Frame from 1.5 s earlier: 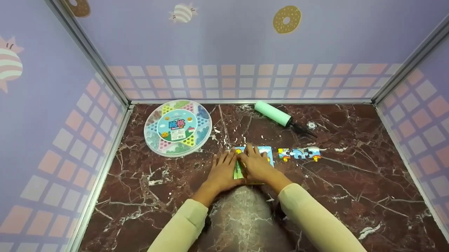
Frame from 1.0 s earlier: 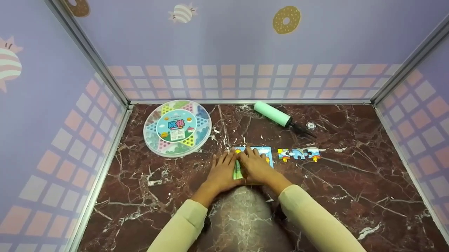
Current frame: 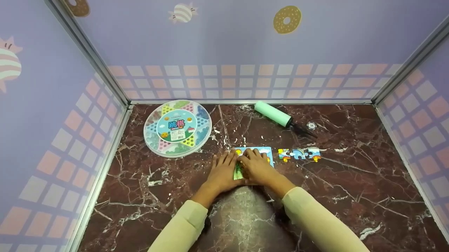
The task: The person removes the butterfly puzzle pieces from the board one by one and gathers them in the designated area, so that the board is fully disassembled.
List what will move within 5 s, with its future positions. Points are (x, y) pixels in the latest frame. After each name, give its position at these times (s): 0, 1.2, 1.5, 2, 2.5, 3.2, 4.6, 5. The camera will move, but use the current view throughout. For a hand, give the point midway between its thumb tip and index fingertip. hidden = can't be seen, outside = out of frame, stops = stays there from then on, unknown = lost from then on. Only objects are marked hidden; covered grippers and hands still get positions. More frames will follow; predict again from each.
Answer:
yellow wing puzzle piece with green edge: (240, 166) (256, 161) (263, 159) (278, 158) (285, 162) (286, 166) (285, 166) (289, 165)
right hand: (237, 167) (254, 159) (260, 158) (273, 157) (281, 162) (282, 166) (281, 167) (272, 163)

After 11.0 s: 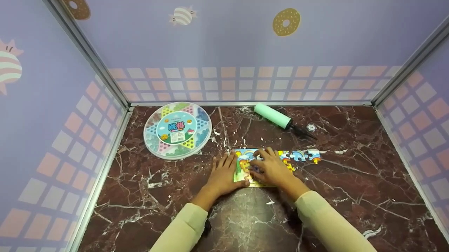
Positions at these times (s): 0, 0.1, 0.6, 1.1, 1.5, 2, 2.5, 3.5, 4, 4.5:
purple butterfly body puzzle piece: (255, 167) (255, 167) (258, 167) (266, 165) (276, 164) (290, 166) (300, 169) stops
right hand: (246, 165) (248, 165) (257, 167) (261, 164) (269, 164) (283, 167) (293, 167) (296, 171) stops

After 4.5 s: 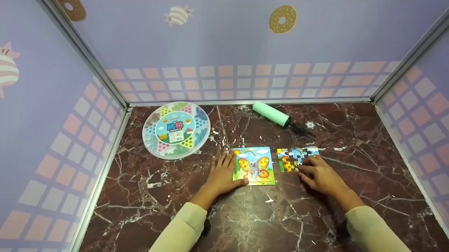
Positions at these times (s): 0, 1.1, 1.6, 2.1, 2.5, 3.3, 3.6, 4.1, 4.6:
right hand: (295, 167) (295, 166) (287, 162) (267, 160) (257, 163) stops

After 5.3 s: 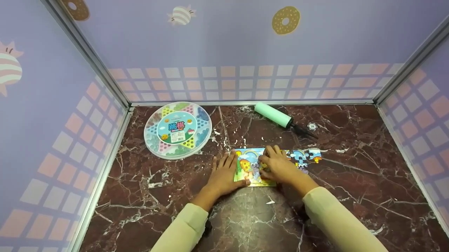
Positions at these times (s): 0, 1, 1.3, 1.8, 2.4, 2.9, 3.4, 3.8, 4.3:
yellow and orange wing puzzle piece: (265, 166) (271, 165) (278, 163) (289, 162) (298, 163) (309, 164) (318, 167) stops
right hand: (257, 165) (263, 164) (270, 162) (281, 161) (291, 160) (301, 162) (310, 165) stops

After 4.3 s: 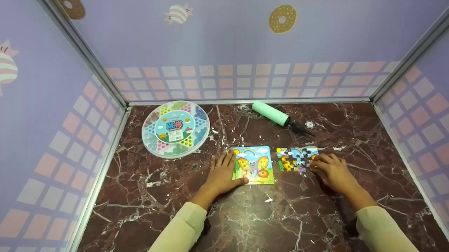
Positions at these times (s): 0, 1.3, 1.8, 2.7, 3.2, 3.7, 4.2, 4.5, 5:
right hand: (308, 166) (299, 161) (277, 156) (244, 168) (240, 170) stops

